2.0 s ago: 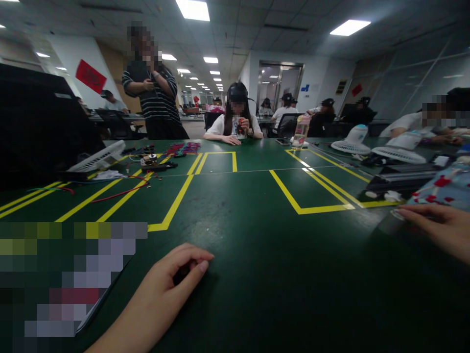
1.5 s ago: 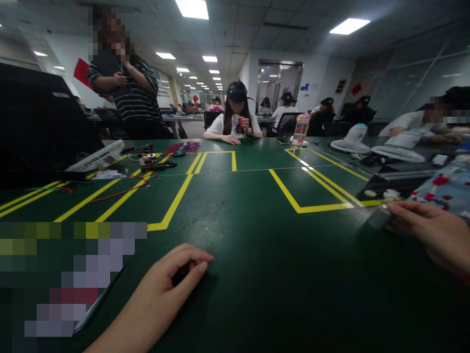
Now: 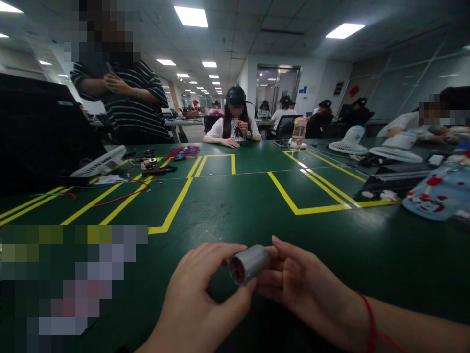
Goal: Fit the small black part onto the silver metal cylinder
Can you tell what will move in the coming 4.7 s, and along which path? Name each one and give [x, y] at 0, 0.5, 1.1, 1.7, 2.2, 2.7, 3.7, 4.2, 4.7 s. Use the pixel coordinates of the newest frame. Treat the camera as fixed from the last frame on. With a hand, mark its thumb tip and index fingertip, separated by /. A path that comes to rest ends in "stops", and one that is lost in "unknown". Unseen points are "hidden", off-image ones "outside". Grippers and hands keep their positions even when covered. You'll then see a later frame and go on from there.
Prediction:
silver metal cylinder: [248, 265] [252, 277] [253, 253] [258, 250] [257, 251] [395, 223] stops
small black part: hidden hidden [251, 245] [249, 254] [248, 260] [246, 261] hidden hidden hidden
left hand: [246, 279]/[250, 257] [251, 261]/[264, 304] [251, 267]/[256, 258] [245, 252]/[249, 250] [248, 265]/[251, 257] [205, 255]/[210, 256] [207, 261]/[212, 268] stops
right hand: [275, 241]/[257, 257] [268, 251]/[247, 257] [259, 265]/[251, 245] [260, 266]/[255, 235] [257, 267]/[255, 240] [389, 221]/[402, 214] [373, 210]/[367, 201] [406, 208]/[406, 205] unknown

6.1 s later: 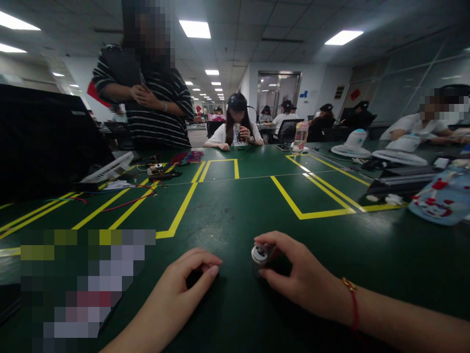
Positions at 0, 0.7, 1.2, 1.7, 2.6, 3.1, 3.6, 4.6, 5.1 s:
silver metal cylinder: [260, 257] [261, 259] [259, 259] [339, 224] [391, 224] [391, 224] [391, 224] [390, 223] [285, 258]
left hand: [218, 267]/[225, 268] [260, 247]/[265, 251] [250, 270]/[253, 269] [204, 256]/[209, 260] [205, 262]/[211, 268] [208, 266]/[214, 272] [209, 267]/[214, 274] [208, 267]/[214, 274] [223, 273]/[230, 260]
right hand: [266, 272]/[256, 244] [264, 278]/[256, 251] [264, 277]/[254, 245] [337, 227]/[340, 211] [270, 258]/[264, 260] [399, 214]/[399, 209] [401, 210]/[405, 208] [390, 215]/[402, 209] [294, 252]/[286, 237]

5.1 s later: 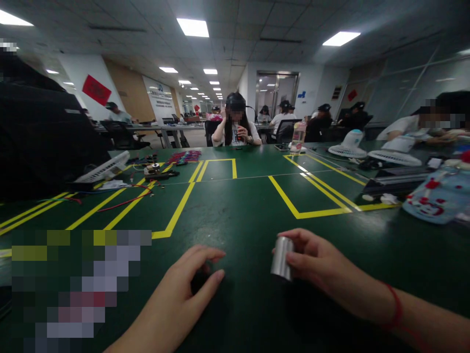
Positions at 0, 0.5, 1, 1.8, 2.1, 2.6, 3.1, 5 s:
silver metal cylinder: [282, 258] [259, 268] [253, 267] [252, 260] [255, 257] [280, 242] [388, 228] [388, 228]
small black part: hidden hidden hidden hidden [244, 242] [247, 269] [247, 269] hidden
left hand: [220, 273]/[227, 260] [246, 281]/[257, 255] [252, 268]/[251, 293] [248, 253]/[254, 249] [242, 247]/[247, 250] [236, 263]/[242, 257] [204, 263]/[209, 266] [205, 270]/[211, 275]
right hand: [291, 251]/[283, 236] [265, 246]/[248, 275] [268, 242]/[252, 246] [253, 282]/[252, 230] [257, 277]/[251, 237] [282, 255]/[280, 230] [380, 227]/[396, 210] unknown

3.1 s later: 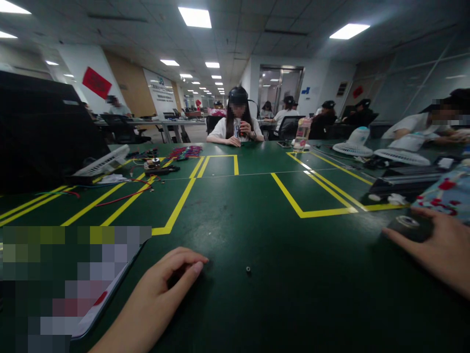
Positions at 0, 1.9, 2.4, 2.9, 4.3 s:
silver metal cylinder: [399, 230] [399, 230] [398, 228] [279, 254] [260, 258]
left hand: [204, 263]/[209, 265] [205, 270]/[211, 275] [204, 271]/[212, 275] [206, 271]/[214, 277] [246, 271]/[252, 269]

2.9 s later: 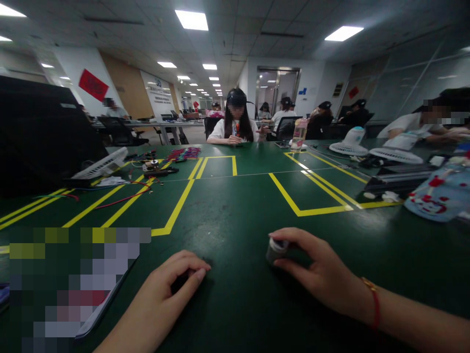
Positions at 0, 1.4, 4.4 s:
silver metal cylinder: [276, 250] [259, 255] [388, 227]
left hand: [206, 270]/[214, 275] [245, 268]/[251, 267] [206, 271]/[213, 278]
right hand: [284, 261]/[277, 236] [264, 270]/[255, 241] [404, 215]/[408, 215]

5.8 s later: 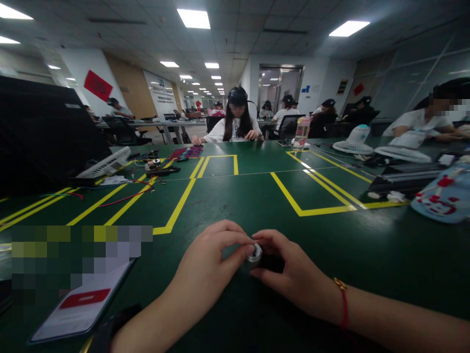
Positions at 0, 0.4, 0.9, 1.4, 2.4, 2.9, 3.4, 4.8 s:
silver metal cylinder: [253, 256] [260, 256] [343, 224] [392, 227] [392, 227] [392, 227] [391, 225] [263, 256]
left hand: [250, 246]/[258, 249] [244, 265]/[250, 266] [210, 263]/[219, 260] [201, 268]/[208, 266] [201, 273]/[208, 271] [199, 272]/[208, 273] [200, 272]/[208, 273] [252, 268]/[254, 267]
right hand: [257, 276]/[251, 242] [264, 273]/[256, 246] [341, 229]/[344, 213] [330, 245]/[328, 223] [400, 209]/[406, 214] [403, 211]/[411, 215] [388, 225]/[399, 219] [265, 274]/[260, 247]

